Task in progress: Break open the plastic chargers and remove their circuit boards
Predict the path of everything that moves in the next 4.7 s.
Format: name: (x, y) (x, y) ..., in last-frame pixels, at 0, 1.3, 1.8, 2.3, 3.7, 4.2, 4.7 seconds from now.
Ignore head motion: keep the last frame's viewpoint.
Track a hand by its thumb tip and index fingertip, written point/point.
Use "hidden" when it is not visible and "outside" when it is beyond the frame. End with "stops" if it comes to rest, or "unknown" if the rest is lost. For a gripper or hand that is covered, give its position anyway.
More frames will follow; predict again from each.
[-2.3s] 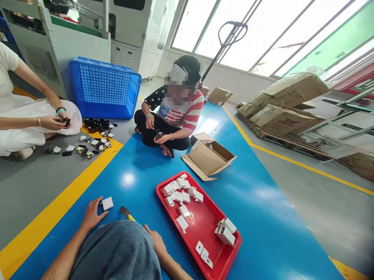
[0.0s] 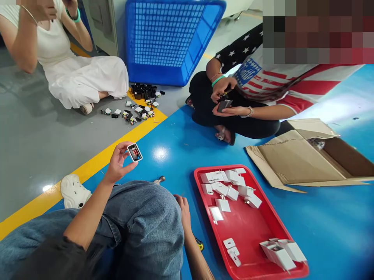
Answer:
yellow-handled claw hammer: (175, 204) (175, 204) (175, 204) (175, 204) (165, 182) (168, 186) (167, 185)
white plastic charger: (134, 152) (264, 251) (259, 253) stops
white plastic charger: (216, 214) (216, 214) (216, 214) (203, 195) (147, 168) (149, 171) (149, 172)
left hand: (136, 163)/(130, 146) (154, 174)/(152, 155) (155, 173)/(154, 157) (159, 175)/(155, 166) (146, 173)/(145, 165) (145, 174)/(149, 166) (145, 173)/(155, 168)
right hand: (174, 201)/(171, 197) (269, 255)/(272, 250) (224, 219)/(231, 215) (200, 196)/(206, 193) (168, 191)/(169, 196) (173, 197)/(176, 204) (171, 196)/(174, 204)

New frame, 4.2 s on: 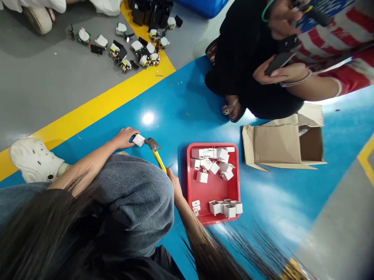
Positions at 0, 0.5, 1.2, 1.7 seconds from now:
yellow-handled claw hammer: (159, 159) (157, 158) (168, 161) (173, 154)
right hand: (162, 170)/(163, 176) (161, 169)/(162, 175) (172, 174)/(174, 179) (173, 168)/(174, 173)

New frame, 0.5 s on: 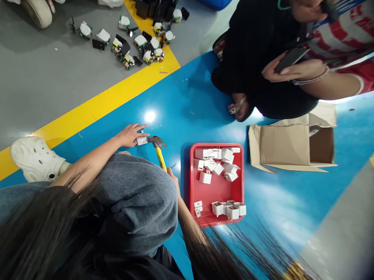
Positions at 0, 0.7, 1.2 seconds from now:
yellow-handled claw hammer: (161, 157) (172, 161) (177, 154)
right hand: (164, 169)/(165, 175) (176, 174)/(178, 180) (177, 169)/(178, 174)

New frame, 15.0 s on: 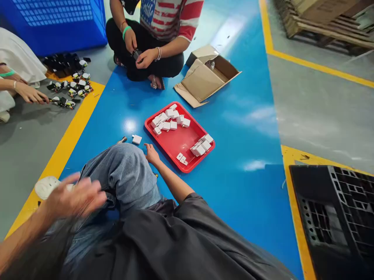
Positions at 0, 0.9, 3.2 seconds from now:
yellow-handled claw hammer: (123, 141) (140, 156) (134, 138)
white plastic charger: (137, 139) (119, 131) (118, 142)
left hand: (89, 167)/(92, 170) (120, 135)/(118, 129) (116, 147)/(115, 140)
right hand: (141, 152)/(144, 144) (140, 160)/(141, 158) (142, 145)/(147, 146)

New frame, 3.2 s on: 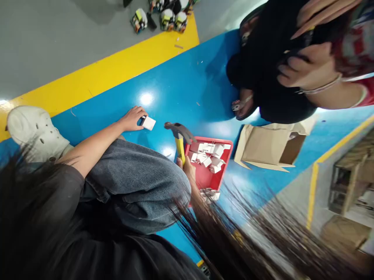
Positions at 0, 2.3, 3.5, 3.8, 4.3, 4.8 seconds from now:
yellow-handled claw hammer: (181, 149) (177, 145) (167, 148) (200, 167) (242, 209) (242, 209)
white plastic charger: (149, 123) (151, 116) (198, 152) (205, 172) (207, 197) (203, 194)
left hand: (143, 127)/(148, 117) (152, 121)/(153, 113) (195, 174)/(198, 139) (197, 184)/(213, 161) (211, 201)/(236, 176) (211, 197)/(235, 177)
right hand: (176, 159)/(178, 163) (172, 157)/(167, 154) (162, 151)/(163, 150) (188, 171)/(193, 154) (200, 191)/(208, 190) (196, 185)/(201, 180)

